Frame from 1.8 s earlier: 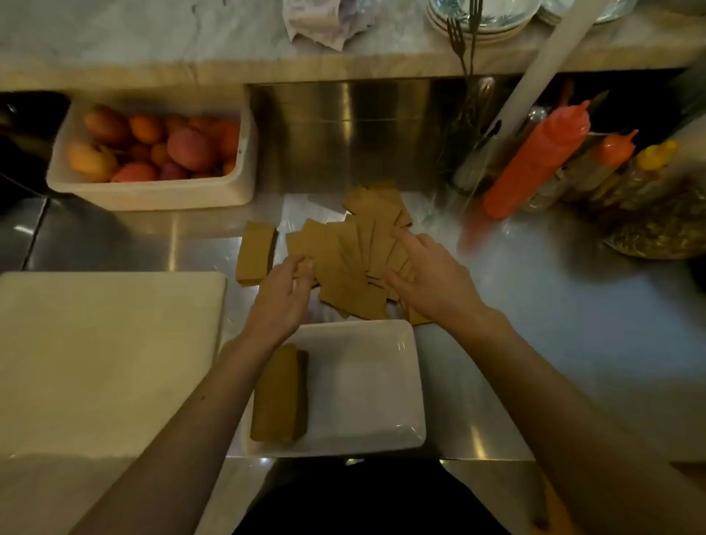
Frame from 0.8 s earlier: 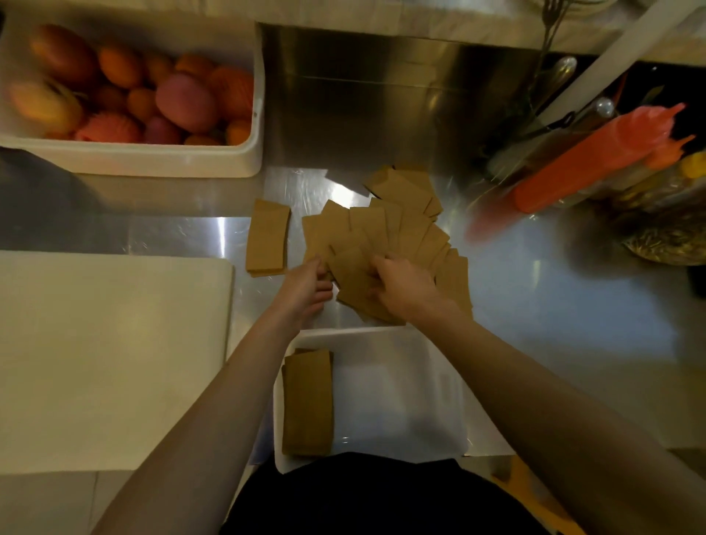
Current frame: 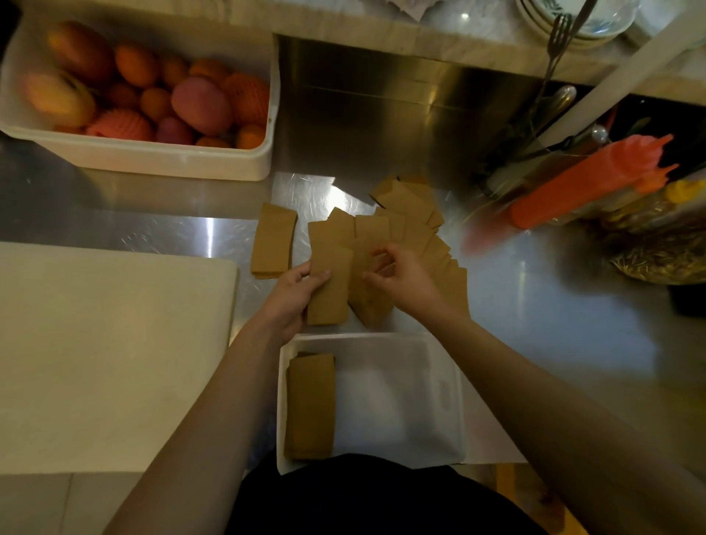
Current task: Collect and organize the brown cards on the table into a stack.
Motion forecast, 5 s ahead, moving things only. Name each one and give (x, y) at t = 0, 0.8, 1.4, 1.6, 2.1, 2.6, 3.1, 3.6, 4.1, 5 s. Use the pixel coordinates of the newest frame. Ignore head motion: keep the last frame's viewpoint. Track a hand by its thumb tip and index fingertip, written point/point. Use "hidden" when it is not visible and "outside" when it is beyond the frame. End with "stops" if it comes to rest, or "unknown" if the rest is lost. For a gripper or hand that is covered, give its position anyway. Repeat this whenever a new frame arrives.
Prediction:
stack of brown cards: (329, 285) (312, 295) (313, 296) (313, 294) (338, 294) (377, 324) (372, 338) (359, 346) (347, 334) (328, 316)
brown cards: (372, 298) (365, 285) (373, 282) (378, 277) (370, 289) hidden hidden hidden hidden hidden
brown cards: (453, 289) (453, 289) (453, 289) (453, 289) (453, 289) (453, 289) (453, 289) (459, 302) (433, 276) (378, 254)
left hand: (329, 271)/(335, 265) (313, 274)/(317, 258) (314, 269)/(318, 255) (318, 262)/(323, 251) (345, 242)/(372, 254) (403, 283)/(426, 299) (411, 301)/(431, 305) (400, 315)/(406, 303) (359, 300)/(380, 296) (315, 274)/(333, 262)
right hand: (362, 275)/(369, 253) (367, 288)/(371, 262) (373, 276)/(369, 248) (378, 263)/(378, 241) (377, 269)/(377, 245) (410, 308)/(418, 276) (462, 307)/(473, 266) (453, 309)/(476, 278) (429, 270)/(437, 235) (374, 249)/(378, 213)

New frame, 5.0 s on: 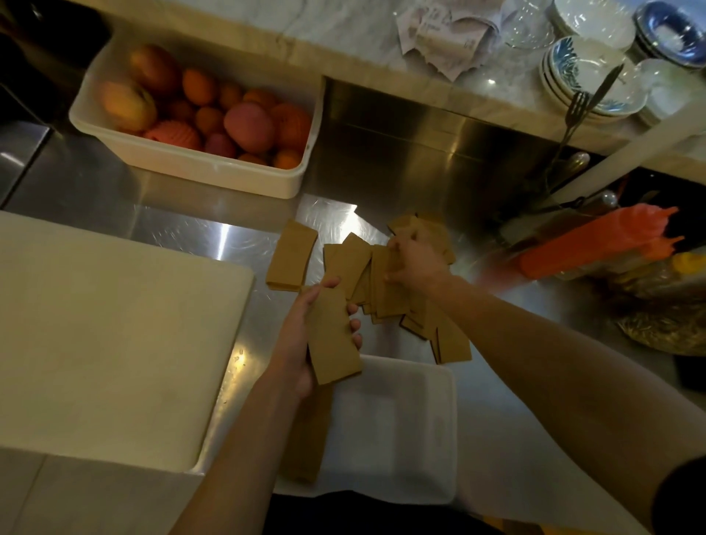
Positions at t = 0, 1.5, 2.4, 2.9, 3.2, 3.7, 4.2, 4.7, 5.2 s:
stack of brown cards: (332, 335) (363, 385) (263, 331) (263, 324) (259, 325) (260, 324) (279, 317) (306, 341) (290, 330)
brown cards: (351, 263) (351, 263) (343, 266) (339, 266) (345, 280) (341, 275) (333, 288) hidden hidden
left hand: (331, 287)/(348, 280) (355, 321)/(393, 331) (249, 273)/(283, 289) (250, 268)/(282, 278) (247, 267)/(279, 277) (250, 269)/(280, 278) (263, 259)/(308, 272) (298, 291)/(337, 304) (282, 274)/(319, 282)
right hand: (386, 276)/(394, 243) (366, 351)/(370, 306) (335, 263)/(360, 236) (339, 260)/(345, 233) (342, 277)/(341, 241) (342, 266)/(344, 238) (344, 276)/(340, 253) (306, 313)/(305, 272) (362, 272)/(379, 238)

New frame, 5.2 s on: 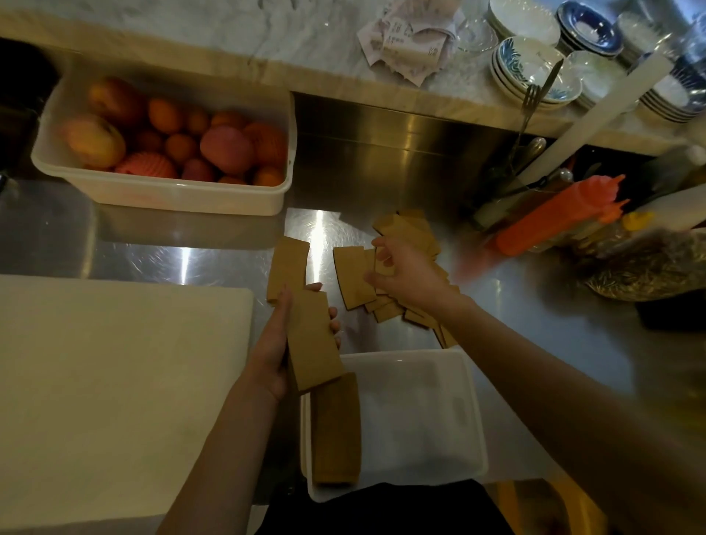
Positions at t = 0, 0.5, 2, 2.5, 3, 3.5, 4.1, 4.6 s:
stack of brown cards: (313, 340) (307, 336) (302, 332) (305, 333) (324, 338) (362, 361) (374, 360) (390, 356)
brown cards: (353, 277) (350, 271) (360, 272) (358, 253) (394, 318) hidden hidden hidden
left hand: (301, 286)/(328, 290) (293, 285)/(323, 291) (286, 285)/(319, 286) (288, 284)/(315, 283) (306, 279)/(341, 282) (346, 306)/(381, 316) (367, 317)/(376, 308) (381, 305)/(386, 306)
right hand: (365, 273)/(374, 239) (345, 276)/(352, 239) (357, 272)/(355, 246) (369, 247)/(365, 236) (372, 277)/(367, 253) (356, 331)/(360, 296) (413, 277)/(425, 274) (402, 286)/(440, 260)

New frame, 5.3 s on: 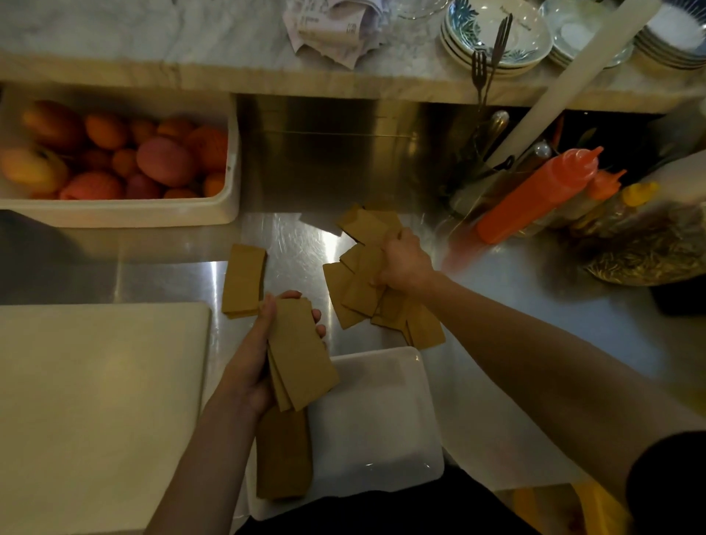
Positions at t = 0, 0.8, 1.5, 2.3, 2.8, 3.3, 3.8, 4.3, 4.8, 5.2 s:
stack of brown cards: (299, 353) (305, 355) (329, 359) (372, 404) (366, 416) (358, 405) (364, 415) (384, 415) (397, 410) (387, 415)
brown cards: (368, 280) (388, 289) (423, 298) hidden hidden hidden hidden hidden hidden hidden
brown cards: hidden hidden hidden (447, 388) (447, 388) (415, 318) (433, 312) (462, 337) (468, 345) (452, 346)
left hand: (283, 303)/(309, 299) (287, 305)/(312, 301) (313, 302)/(339, 299) (364, 368)/(396, 351) (348, 376)/(376, 356) (322, 361)/(350, 339) (334, 370)/(348, 335) (356, 371)/(364, 336) (373, 366)/(377, 334) (356, 370)/(365, 338)
right hand: (371, 281)/(388, 239) (395, 289)/(406, 252) (444, 290)/(437, 255) (384, 374)/(364, 320) (416, 332)/(421, 291) (397, 301)/(421, 271) (406, 281)/(414, 253) (423, 321)/(424, 281) (431, 322)/(428, 286) (415, 331)/(414, 281)

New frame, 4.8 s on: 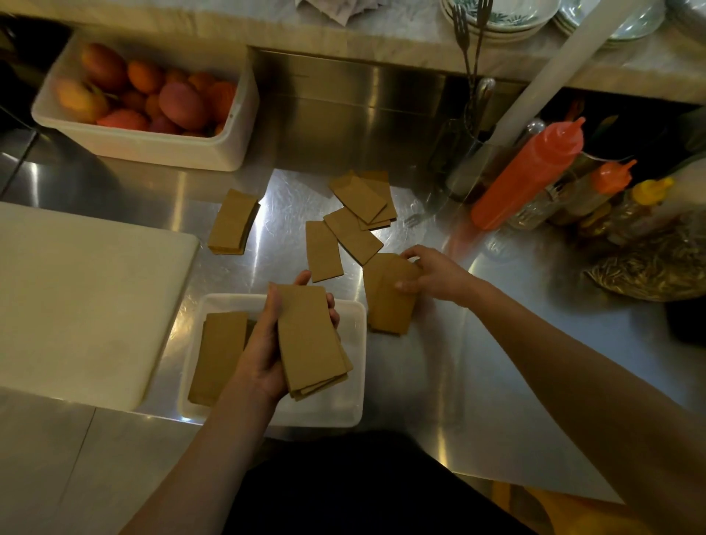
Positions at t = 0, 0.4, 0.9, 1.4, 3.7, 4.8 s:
stack of brown cards: (310, 340) (301, 343) (282, 319) (256, 310) (238, 268) (238, 269)
brown cards: (390, 293) (383, 297) (381, 275) (151, 294) hidden hidden
brown cards: (353, 236) (353, 236) (353, 236) (353, 236) (356, 241) (330, 262)
left hand: (286, 287)/(316, 273) (272, 288)/(305, 276) (261, 267)/(300, 257) (234, 258)/(299, 255) (205, 221)/(263, 235) (197, 217)/(259, 238)
right hand: (392, 287)/(400, 256) (379, 297)/(390, 251) (414, 270)/(423, 245) (290, 279)/(293, 241) (342, 235)/(333, 202) (319, 259)/(327, 221)

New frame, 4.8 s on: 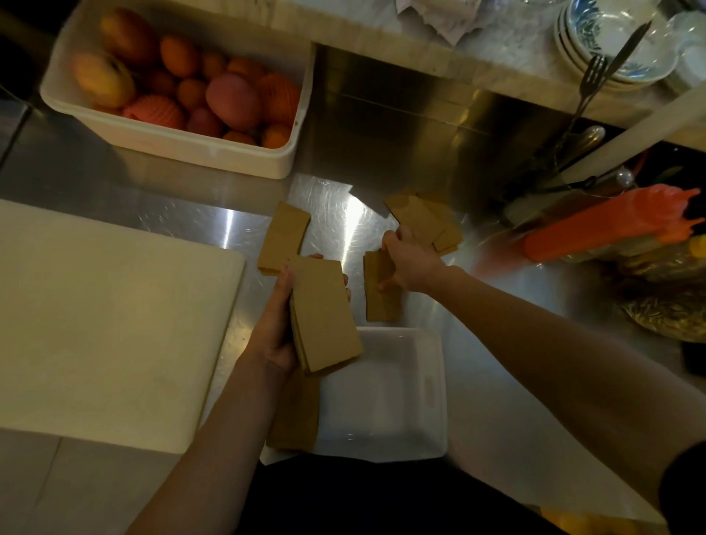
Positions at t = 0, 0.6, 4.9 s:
stack of brown cards: (324, 313) (316, 323) (345, 294)
brown cards: (382, 286) (393, 264) hidden
brown cards: (425, 222) hidden (459, 238)
left hand: (302, 268)/(328, 268) (296, 284)/(326, 269) (340, 249)/(349, 250)
right hand: (379, 287)/(386, 245) (404, 259)/(402, 227) (460, 228)/(462, 202)

